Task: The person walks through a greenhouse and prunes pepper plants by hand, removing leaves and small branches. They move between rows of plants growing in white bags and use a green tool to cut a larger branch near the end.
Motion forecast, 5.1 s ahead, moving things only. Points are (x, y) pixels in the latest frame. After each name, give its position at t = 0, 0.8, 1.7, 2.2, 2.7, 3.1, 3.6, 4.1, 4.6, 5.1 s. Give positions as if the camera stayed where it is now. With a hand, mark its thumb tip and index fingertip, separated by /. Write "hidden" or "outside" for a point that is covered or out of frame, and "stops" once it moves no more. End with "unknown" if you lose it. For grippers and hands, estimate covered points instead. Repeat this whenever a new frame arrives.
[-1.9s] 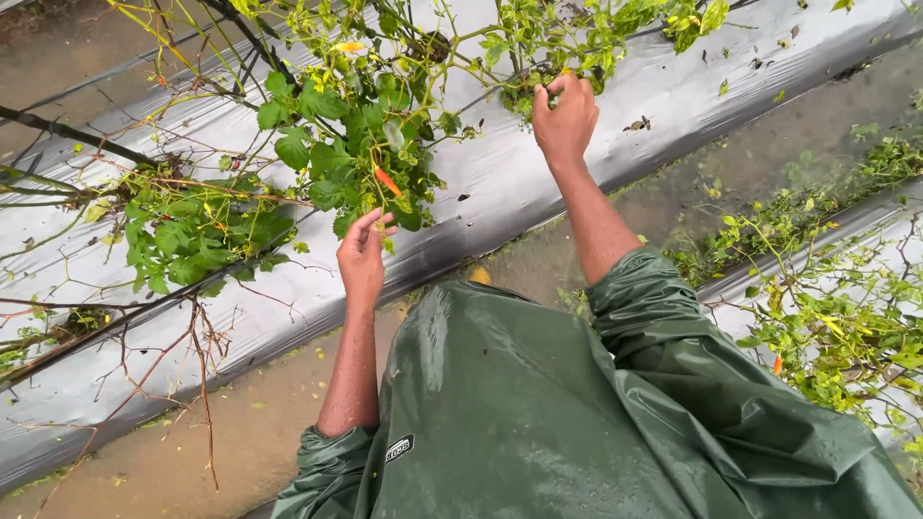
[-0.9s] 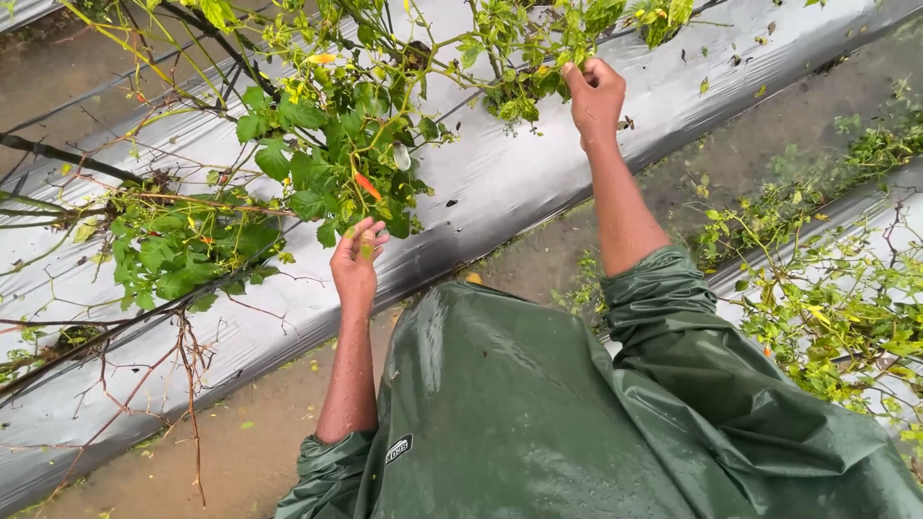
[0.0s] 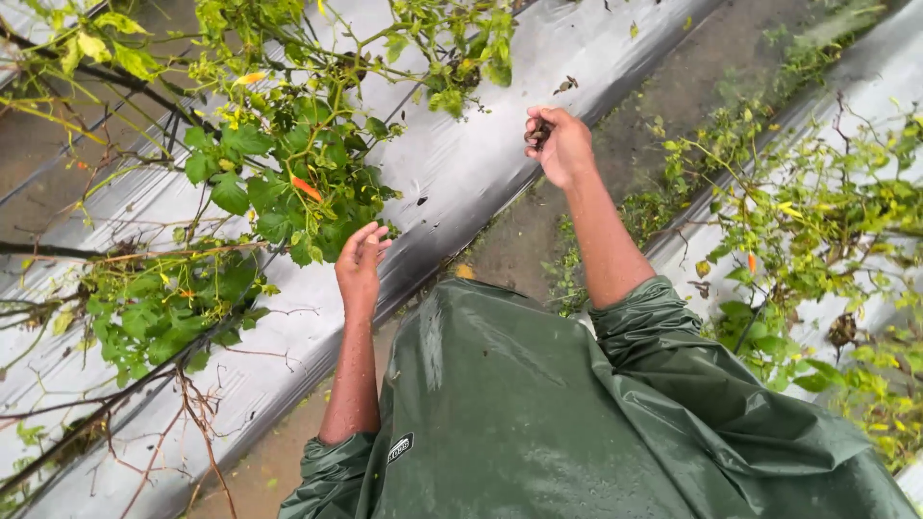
bunch of dark shriveled peppers: (538, 134) (551, 208) (671, 141) (687, 96) (689, 6) outside outside outside outside outside
left hand: (372, 240)/(374, 226) (385, 276)/(384, 261) (512, 175)/(504, 164) (522, 131)/(515, 123) (525, 109)/(519, 103) (564, 85)/(554, 87) outside outside outside outside
right hand: (542, 113)/(530, 114) (563, 202)/(550, 188) (671, 121)/(659, 122) (688, 73)/(675, 70) outside outside outside outside outside outside

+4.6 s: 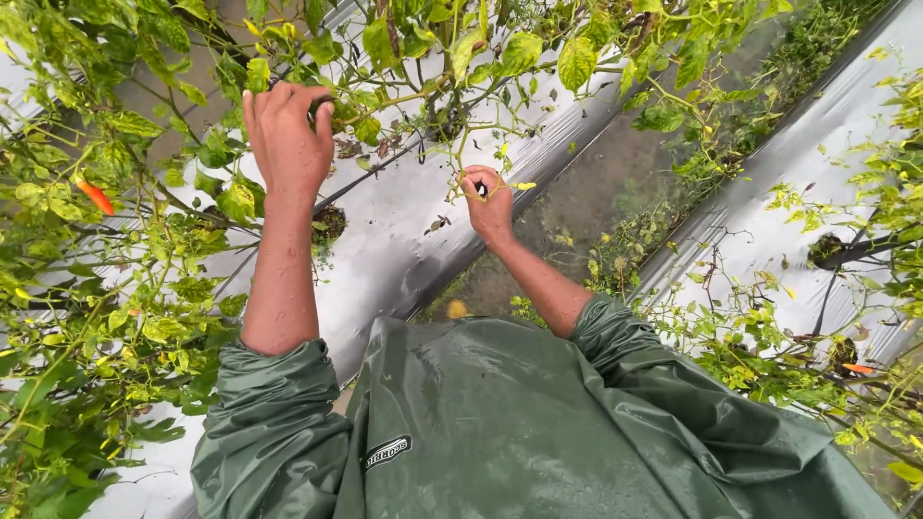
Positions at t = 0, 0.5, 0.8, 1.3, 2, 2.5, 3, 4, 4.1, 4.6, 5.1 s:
bunch of dark shriveled peppers: (480, 189) (479, 188) (479, 189) (470, 209) (473, 235) (495, 232) (543, 234) (542, 229) (541, 223) (611, 124) (612, 109)
left hand: (331, 105)/(329, 92) (323, 107)/(326, 105) (320, 113)/(325, 111) (309, 135)/(316, 125) (329, 178)/(304, 143) (340, 154)/(320, 127) (396, 120)/(365, 80) (430, 166)/(431, 150) (431, 171)/(440, 163) (449, 202)/(458, 196) (447, 232)/(454, 235)
right hand: (463, 178)/(461, 182) (464, 181)/(463, 189) (461, 186)/(462, 191) (454, 208)/(450, 204) (464, 214)/(458, 218) (491, 207)/(483, 211) (549, 212)/(537, 204) (545, 204)/(535, 193) (544, 198)/(536, 188) (623, 78)/(616, 88) unknown

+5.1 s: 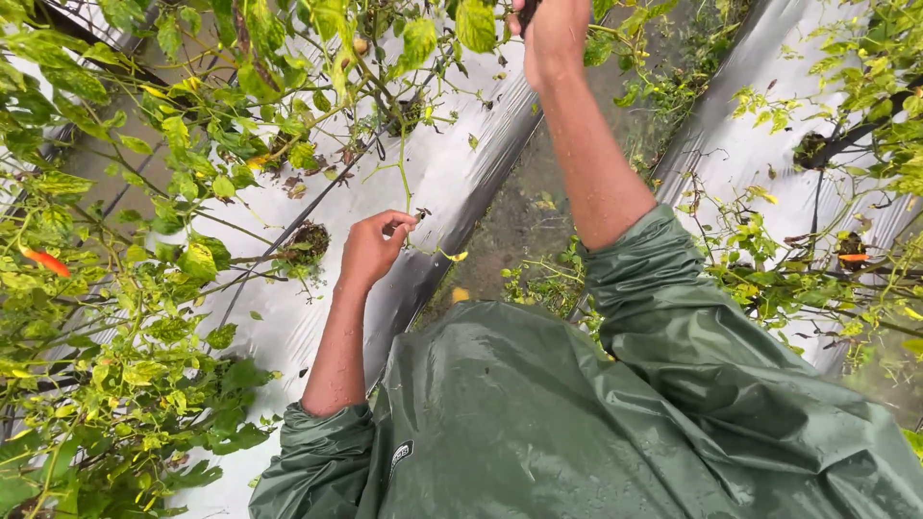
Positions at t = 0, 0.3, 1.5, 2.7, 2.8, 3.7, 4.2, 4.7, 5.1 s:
bunch of dark shriveled peppers: (529, 62) (525, 52) hidden (470, 121) (470, 122) (483, 122) (493, 87) (542, 156) (556, 170)
left hand: (407, 224)/(416, 226) (396, 224)/(406, 226) (424, 90)/(426, 75) (443, 138)/(442, 140) (442, 140)/(441, 139) (437, 141)/(434, 135) (440, 146)/(438, 140) (431, 144)/(430, 135) (434, 142)/(433, 130)

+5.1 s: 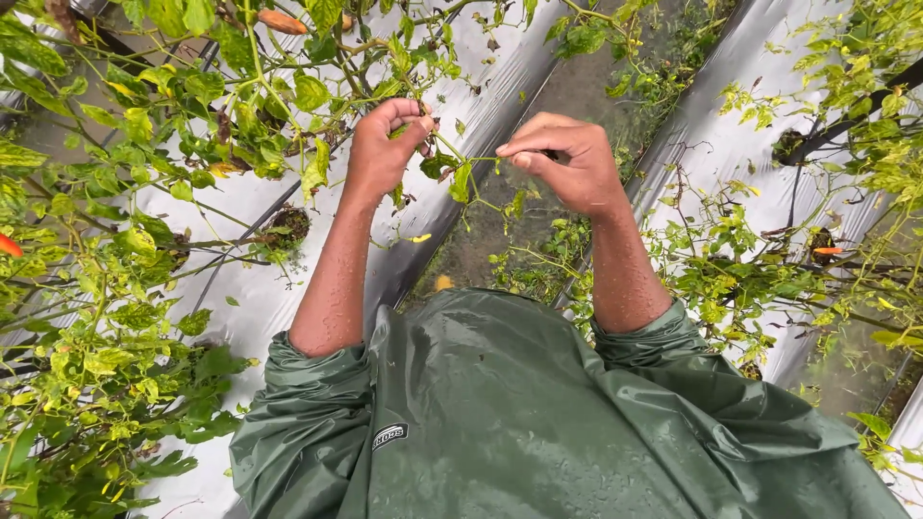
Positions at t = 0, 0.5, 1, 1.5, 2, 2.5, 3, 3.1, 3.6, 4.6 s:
bunch of dark shriveled peppers: (552, 154) (531, 119) (473, 70) (467, 6) (411, 9) (417, 5) (424, 0) outside (453, 44) hidden
left hand: (425, 122)/(424, 109) (426, 127)/(423, 124) (428, 130)/(428, 126) (432, 138)/(430, 132) (437, 141)/(433, 137) (436, 146)/(433, 138) (437, 143)/(434, 137) (440, 138)/(437, 132) (449, 184)/(423, 125) (367, 72)/(391, 87)
right hand: (512, 154)/(501, 152) (492, 113)/(479, 98) (433, 70)/(430, 66) outside outside unknown

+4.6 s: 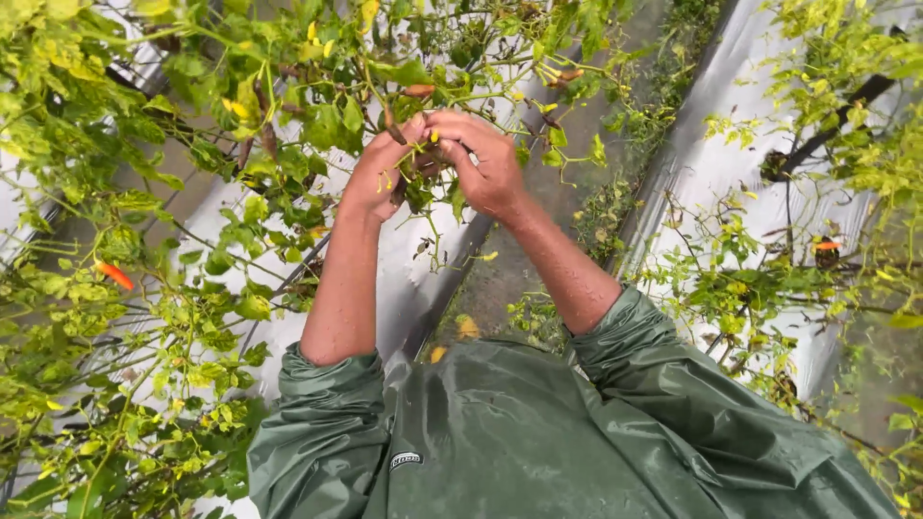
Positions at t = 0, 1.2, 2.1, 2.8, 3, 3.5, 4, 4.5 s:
orange-brown withered pepper: (418, 91) (433, 140) (405, 155) hidden hidden hidden hidden hidden
left hand: (415, 120)/(432, 132) (413, 141)/(433, 154) (401, 157)/(425, 158) (397, 170)/(399, 160) (372, 165)/(365, 160) (383, 188)/(388, 185) (398, 214)/(400, 216) (413, 233)/(395, 222)
right hand: (446, 138)/(426, 134) (492, 118)/(486, 85) (431, 154)/(416, 151) (371, 132)/(375, 145) (373, 136)/(377, 149) (383, 123)/(386, 139) stops

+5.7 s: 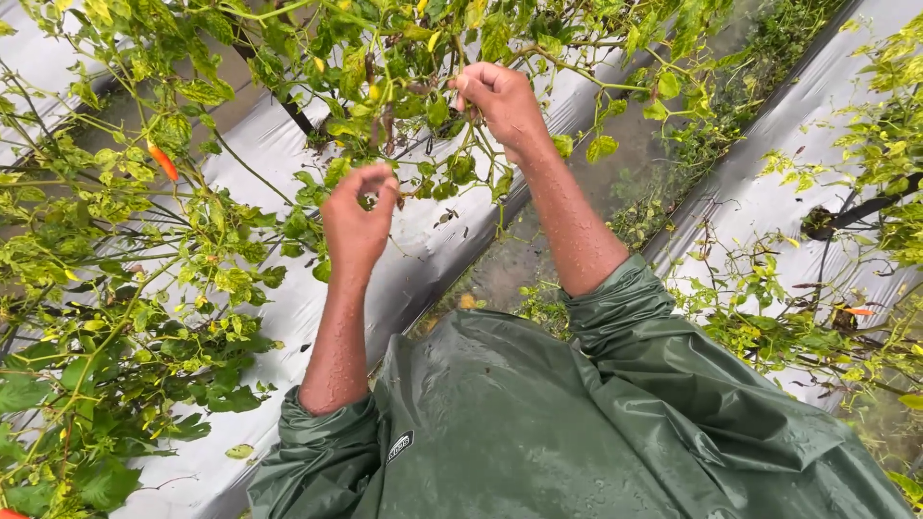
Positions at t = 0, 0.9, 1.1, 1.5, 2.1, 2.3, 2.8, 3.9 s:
left hand: (393, 182)/(391, 169) (413, 161)/(424, 156) (385, 156)/(391, 143) (389, 149)/(392, 132) (409, 178)/(407, 148) (404, 182)/(406, 152) (399, 186)/(402, 154) (389, 192)/(394, 179)
right hand: (460, 78)/(457, 97) (457, 93)/(451, 105) (459, 98)/(452, 108) (455, 103)/(450, 112) (463, 97)/(459, 111) (462, 96)/(460, 116) (459, 98)/(460, 117) (461, 97)/(454, 103)

